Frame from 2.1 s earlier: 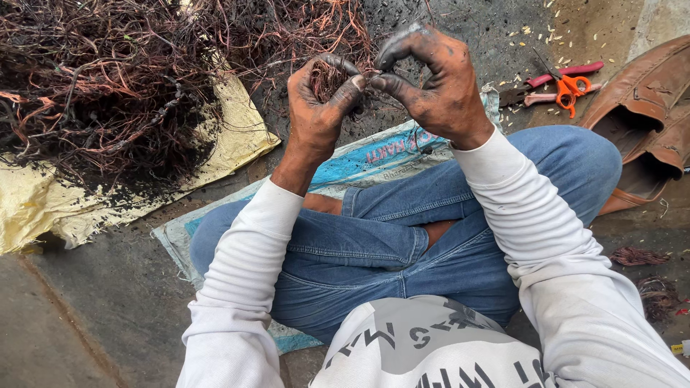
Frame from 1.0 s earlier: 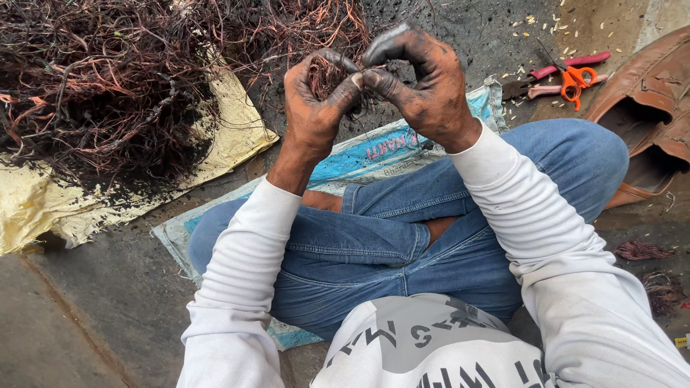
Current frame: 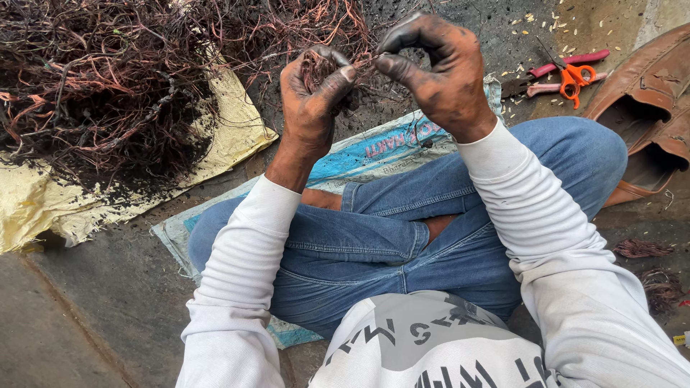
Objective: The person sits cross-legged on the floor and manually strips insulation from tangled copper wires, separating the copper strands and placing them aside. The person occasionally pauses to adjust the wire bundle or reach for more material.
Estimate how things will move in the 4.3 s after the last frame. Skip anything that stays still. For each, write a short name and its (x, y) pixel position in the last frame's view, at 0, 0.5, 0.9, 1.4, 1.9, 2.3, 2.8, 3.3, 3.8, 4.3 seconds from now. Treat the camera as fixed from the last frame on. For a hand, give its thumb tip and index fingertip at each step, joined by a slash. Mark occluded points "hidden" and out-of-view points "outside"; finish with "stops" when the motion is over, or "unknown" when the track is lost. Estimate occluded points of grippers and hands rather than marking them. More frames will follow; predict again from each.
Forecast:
small bundle of copper wire: (326, 75) (325, 75) (323, 73) (314, 68) (319, 73) (319, 80) (322, 82) (318, 66) (314, 67) (334, 77)
left hand: (348, 75)/(347, 71) (344, 76)/(342, 70) (342, 67)/(339, 67) (327, 60)/(327, 59) (338, 66)/(334, 64) (327, 66)/(333, 60) (323, 67)/(332, 59) (338, 69)/(329, 54) (348, 68)/(332, 35) (368, 85)/(358, 67)
right hand: (378, 63)/(387, 52) (434, 22)/(415, 17) (387, 67)/(394, 50) (382, 66)/(395, 50) outside/(442, 5) (378, 74)/(390, 65) (363, 89)/(374, 72) (391, 49)/(396, 43) (406, 39)/(405, 25) (395, 40)/(411, 20)

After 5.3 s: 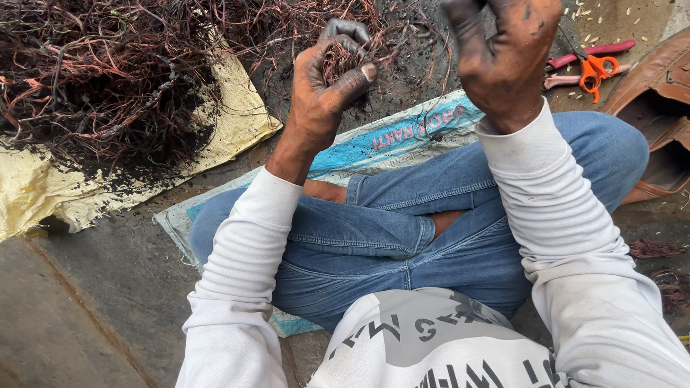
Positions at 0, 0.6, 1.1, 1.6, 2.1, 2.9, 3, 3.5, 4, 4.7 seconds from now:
small bundle of copper wire: (342, 67) (341, 65) (337, 62) (331, 60) (329, 59) (336, 68) (330, 68) (345, 71) stops
left hand: (368, 75)/(367, 62) (370, 71)/(368, 51) (360, 65)/(363, 49) (368, 61)/(356, 56) (372, 61)/(357, 51) (350, 66)/(347, 47) (350, 67)/(343, 38) (388, 70)/(381, 60) (387, 71)/(383, 65) (384, 70)/(381, 68)
right hand: outside (402, 46)/(421, 39) (389, 68)/(397, 50) (394, 54)/(403, 47) (387, 59)/(396, 49) (404, 42)/(413, 37) (408, 42)/(412, 35) (399, 65)/(402, 48) outside/(438, 14) (434, 21)/(436, 17)

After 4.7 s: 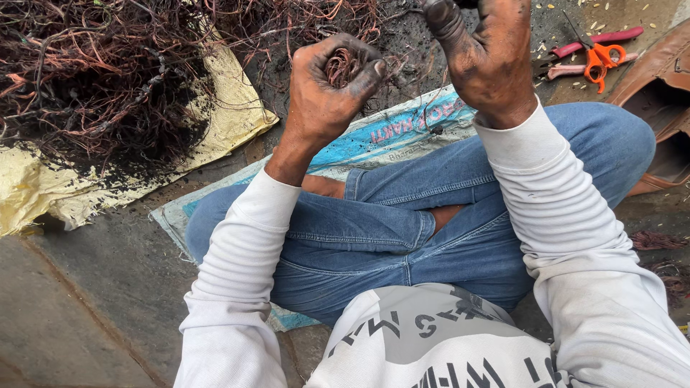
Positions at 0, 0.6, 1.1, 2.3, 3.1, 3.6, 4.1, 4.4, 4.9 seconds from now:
small bundle of copper wire: (344, 68) (330, 54) (311, 53) (345, 70) (328, 54) (325, 52) (347, 63) (349, 67) (350, 69)
left hand: (381, 67)/(377, 65) (364, 51)/(363, 46) (338, 45)/(339, 39) (382, 84)/(378, 76) (365, 63)/(353, 55) (372, 44)/(359, 42) (378, 68)/(384, 58) (383, 65)/(382, 58) (384, 70)/(382, 62)
right hand: (431, 16)/(433, 12) (430, 32)/(435, 25) outside (407, 29)/(416, 15) (431, 1)/outside (437, 4)/outside (447, 26)/(437, 22) (398, 73)/(404, 40) (416, 35)/outside

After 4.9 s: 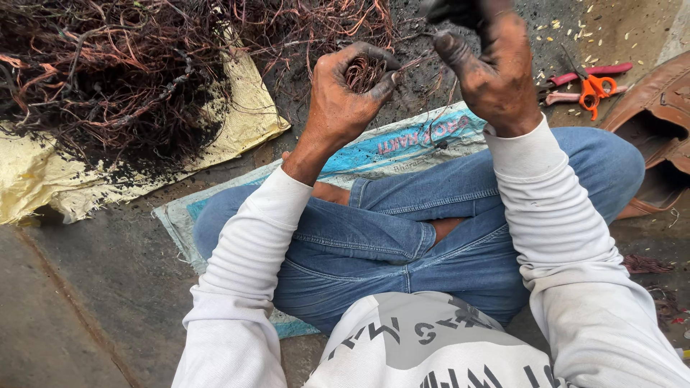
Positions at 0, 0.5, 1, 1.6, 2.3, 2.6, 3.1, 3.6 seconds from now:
left hand: (397, 77)/(395, 69) (393, 79)/(393, 72) (397, 70)/(392, 75) (398, 70)/(394, 72) (402, 79)/(394, 81) (401, 78)/(394, 81) (395, 79)/(390, 82) (388, 71)/(382, 71)
right hand: (434, 46)/(446, 12) (488, 9)/(448, 16) (434, 35)/(439, 38) (448, 45)/(439, 30) (443, 26)/(443, 32) (445, 24)/(446, 28) outside (433, 47)/(433, 36)

